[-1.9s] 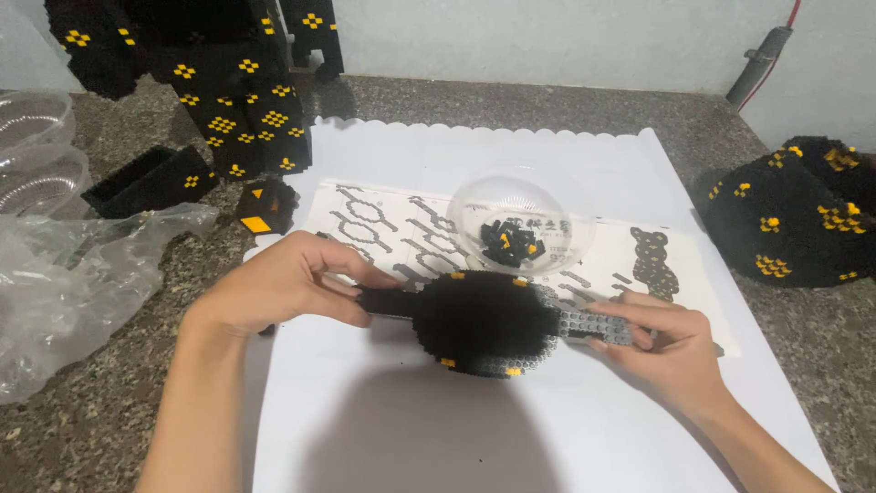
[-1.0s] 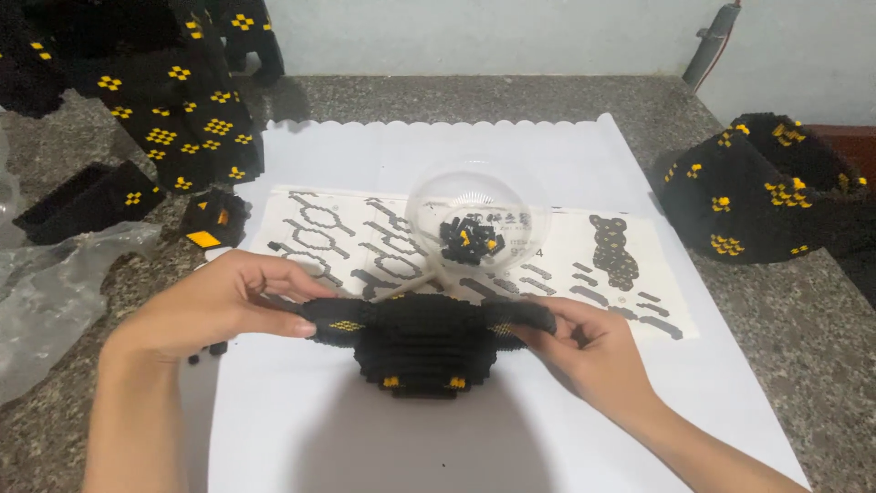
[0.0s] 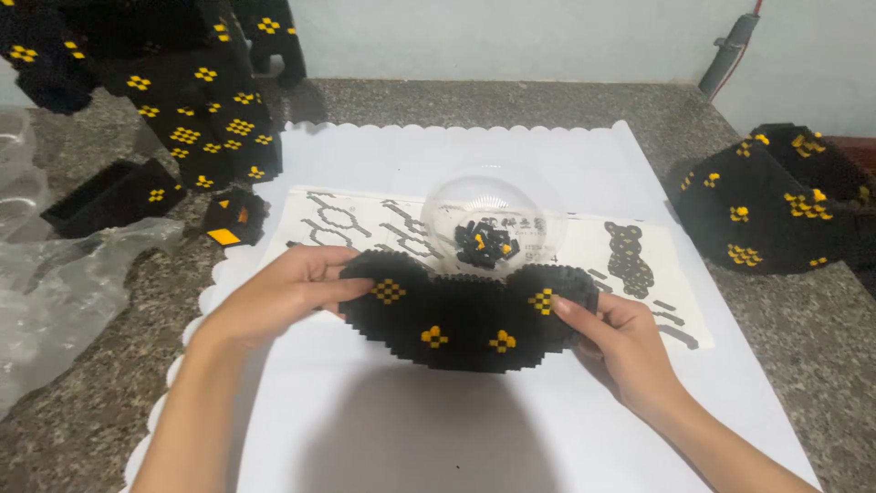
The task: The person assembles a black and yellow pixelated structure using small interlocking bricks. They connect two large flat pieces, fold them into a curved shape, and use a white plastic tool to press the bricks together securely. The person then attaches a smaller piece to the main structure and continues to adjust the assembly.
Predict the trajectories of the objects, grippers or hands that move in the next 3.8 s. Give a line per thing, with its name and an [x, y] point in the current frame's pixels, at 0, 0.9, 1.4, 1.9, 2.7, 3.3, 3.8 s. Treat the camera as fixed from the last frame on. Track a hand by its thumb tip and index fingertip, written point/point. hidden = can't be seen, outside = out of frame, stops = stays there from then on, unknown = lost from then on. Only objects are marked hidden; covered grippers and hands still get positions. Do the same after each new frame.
black and yellow brick bear head with ears: [468, 318] [482, 304] [478, 305] [480, 306] [480, 311] stops
left hand: [370, 285]/[384, 286] [366, 262]/[381, 236] [362, 263]/[377, 251] [362, 263]/[376, 249] [367, 262]/[380, 256] [371, 263]/[377, 254] [381, 270]/[378, 259]
right hand: [559, 303]/[619, 334] [566, 287]/[565, 302] [596, 283]/[603, 329] [596, 277]/[606, 325] [591, 276]/[607, 324] [591, 279]/[613, 320] [592, 287]/[605, 320]

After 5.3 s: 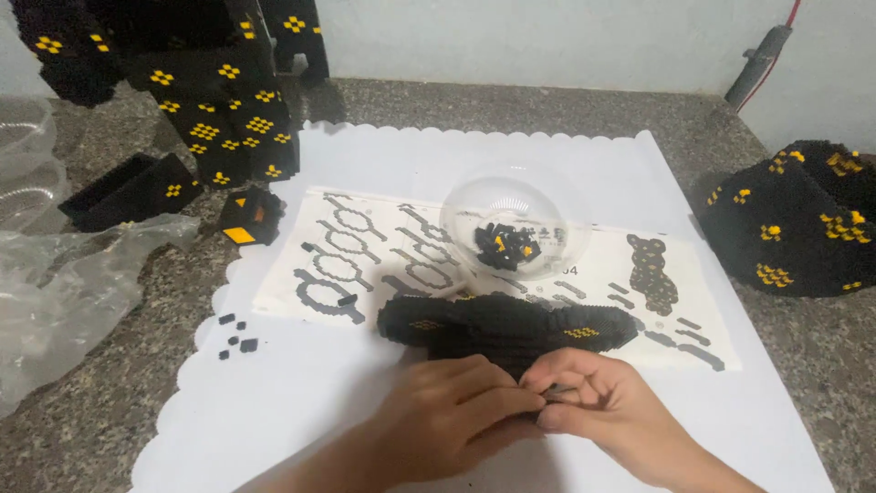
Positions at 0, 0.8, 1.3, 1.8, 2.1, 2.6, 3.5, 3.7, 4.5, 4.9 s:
small flat black brick assembly: [552, 393] [542, 390] [537, 381] hidden hidden hidden [551, 334] [540, 329] [484, 391] [493, 384]
left hand: [540, 424]/[537, 404] [532, 397]/[533, 380] [536, 392]/[519, 380] [508, 390]/[542, 388] [501, 391]/[522, 367] [477, 368]/[498, 355] [358, 262]/[361, 258] [336, 266]/[348, 259] [325, 303]/[339, 319] [436, 327]/[446, 312]
right hand: [540, 417]/[530, 386] [569, 399]/[536, 369] [553, 399]/[529, 365] [549, 398]/[533, 375] [532, 393]/[523, 391] [507, 365]/[499, 405] [566, 340]/[538, 341] [569, 336]/[539, 362] [497, 398]/[471, 386] [505, 396]/[485, 380]

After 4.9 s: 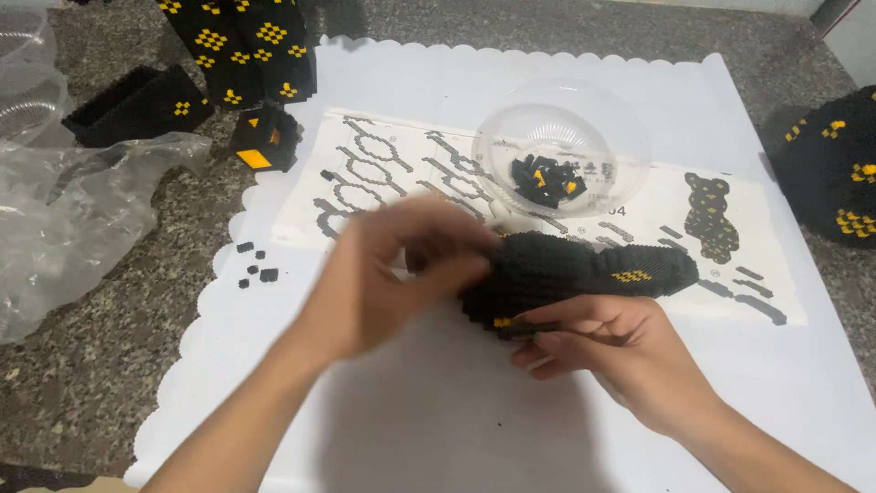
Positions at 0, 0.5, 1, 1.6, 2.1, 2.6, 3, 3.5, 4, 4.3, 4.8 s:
small flat black brick assembly: [531, 329] [548, 320] [553, 312] [555, 316] [561, 316] [560, 318] [558, 321] [554, 320] [554, 328] stops
left hand: [476, 261]/[489, 245] [519, 326]/[535, 309] [525, 322]/[539, 305] [536, 322]/[547, 294] [536, 323]/[546, 301] [538, 328]/[545, 310] [535, 336]/[539, 318] [536, 333]/[540, 308] [535, 343]/[539, 321] [535, 343]/[541, 323] [529, 339]/[539, 315]
right hand: [545, 342]/[522, 325] [558, 335]/[536, 312] [558, 330]/[545, 290] [576, 312]/[567, 272] [581, 313]/[573, 275] [581, 311]/[570, 280] [580, 319]/[569, 283] [572, 318]/[566, 284] [572, 329]/[564, 298] [570, 328]/[559, 305] [571, 325]/[561, 290]

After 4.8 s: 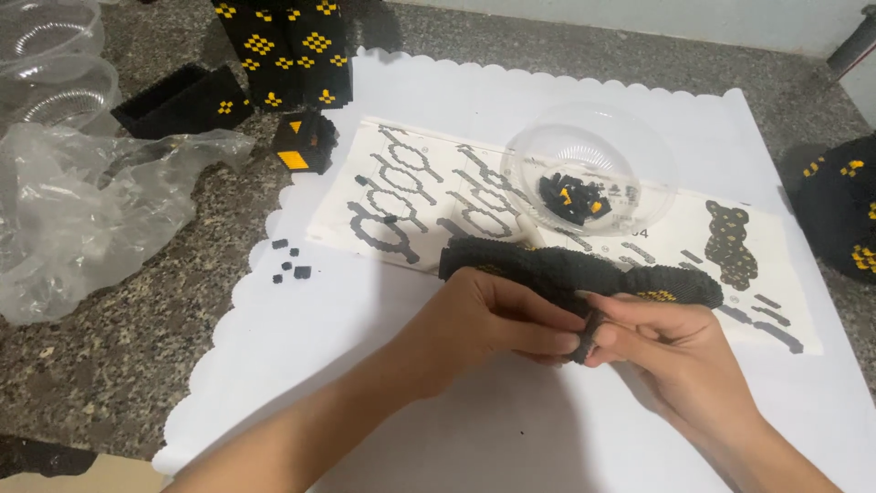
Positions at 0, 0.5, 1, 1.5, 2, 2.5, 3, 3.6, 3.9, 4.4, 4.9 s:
small flat black brick assembly: [586, 337] [586, 335] [585, 337] [586, 337] [585, 335] [585, 326] [563, 372] [538, 407] [530, 393] [556, 392] [562, 389]
left hand: [572, 345]/[578, 323] [574, 347]/[581, 324] [574, 349]/[578, 328] [576, 350]/[579, 332] [576, 347]/[574, 338] [597, 266]/[588, 272] [568, 171]/[575, 183] [544, 165]/[580, 175] [563, 172]/[579, 182] [593, 162]/[593, 180] [514, 388]/[534, 383]
right hand: [601, 336]/[594, 302] [602, 333]/[595, 300] [602, 334]/[594, 304] [600, 338]/[593, 306] [597, 341]/[587, 310] [601, 335]/[589, 297] [565, 378]/[557, 356] [533, 433]/[525, 390] [531, 423]/[516, 394] [546, 409]/[530, 369] [552, 400]/[540, 375]

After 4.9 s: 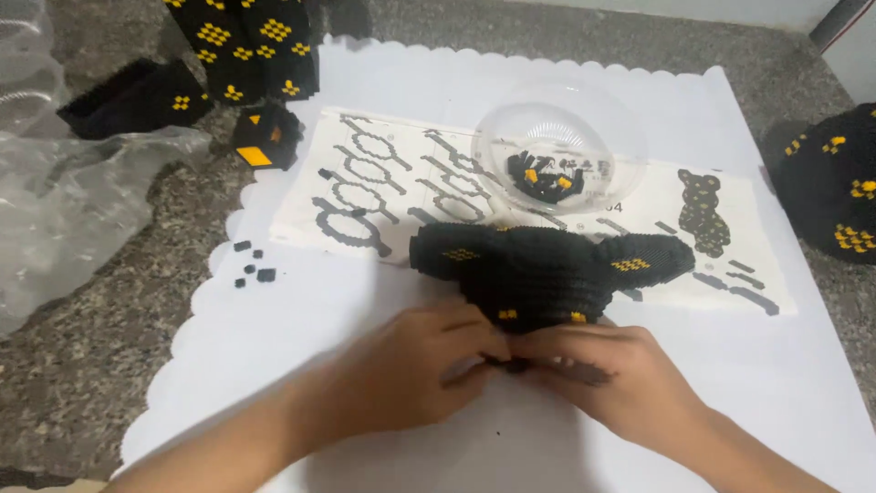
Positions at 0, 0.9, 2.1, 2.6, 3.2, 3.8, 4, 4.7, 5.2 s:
small flat black brick assembly: [537, 366] [507, 361] [518, 358] [556, 363] [549, 358] [548, 361] [548, 363] [550, 369] [511, 362]
small white plastic mallet: hidden hidden hidden [529, 354] [522, 364] [516, 359] [512, 359] [516, 361] [507, 336]
left hand: [486, 369]/[506, 362] [368, 199]/[394, 204] [399, 221]/[410, 210] [508, 355]/[532, 354] [495, 362]/[527, 369] [491, 355]/[509, 366] [490, 356]/[520, 363] [492, 353]/[516, 368] [492, 339]/[510, 335]
right hand: [528, 379]/[514, 354] [522, 376]/[514, 348] [522, 378]/[516, 344] [525, 379]/[519, 333] [532, 377]/[521, 332] [532, 375]/[522, 331] [536, 372]/[525, 322] [539, 374]/[526, 323] [536, 373]/[519, 352]

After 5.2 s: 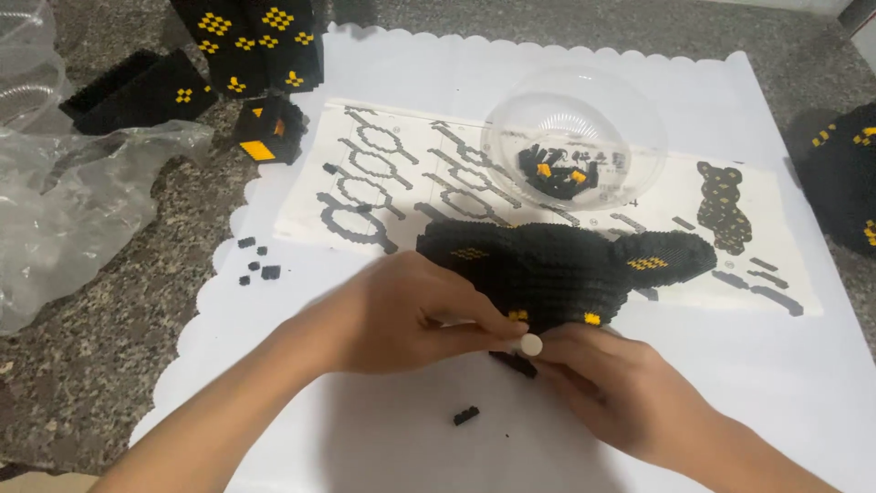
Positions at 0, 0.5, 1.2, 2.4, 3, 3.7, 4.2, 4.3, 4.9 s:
small flat black brick assembly: [520, 364] [541, 386] [510, 387] [501, 391] [527, 376] hidden hidden hidden [548, 342]
small white plastic mallet: [517, 341] [507, 362] [517, 379] [494, 373] [489, 356] [523, 391] [542, 375] [543, 371] [524, 327]
left hand: [501, 344]/[520, 340] [490, 367]/[510, 357] [499, 377]/[519, 378] [483, 378]/[502, 369] [481, 371]/[496, 349] [505, 399]/[527, 376] [524, 366]/[530, 355] [528, 368]/[535, 352] [531, 357]/[532, 339]
right hand: [547, 376]/[529, 355] [534, 392]/[514, 362] [541, 388]/[520, 354] [536, 395]/[525, 355] [535, 393]/[522, 339] [532, 412]/[531, 319] [552, 392]/[539, 348] [555, 393]/[539, 354] [568, 357]/[547, 355]

